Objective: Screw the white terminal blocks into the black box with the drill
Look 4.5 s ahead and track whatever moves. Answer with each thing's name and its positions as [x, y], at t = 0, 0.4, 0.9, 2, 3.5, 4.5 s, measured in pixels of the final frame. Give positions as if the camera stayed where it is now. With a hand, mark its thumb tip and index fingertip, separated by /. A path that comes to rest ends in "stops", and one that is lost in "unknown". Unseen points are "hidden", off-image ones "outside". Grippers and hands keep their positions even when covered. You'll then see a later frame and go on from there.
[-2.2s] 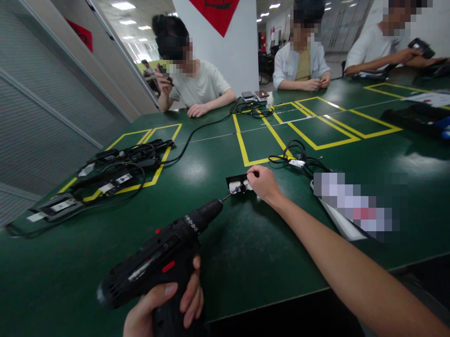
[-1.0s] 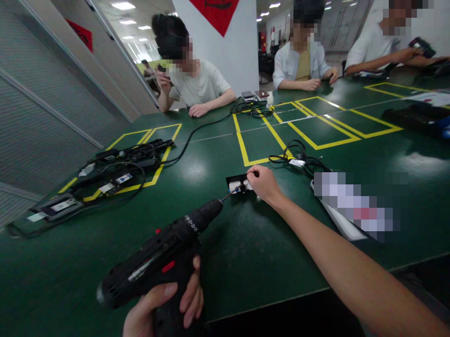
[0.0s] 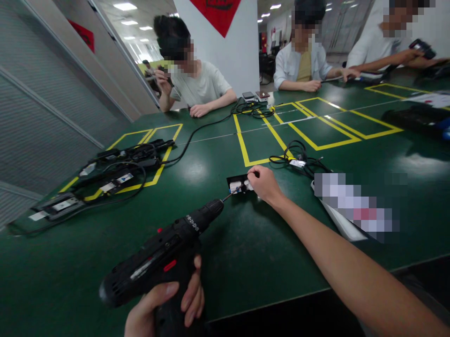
left hand: [179, 281]/[199, 263] [177, 285]/[200, 262] [181, 284]/[204, 264] [182, 282]/[203, 266] [177, 291]/[200, 276] [183, 283]/[203, 268]

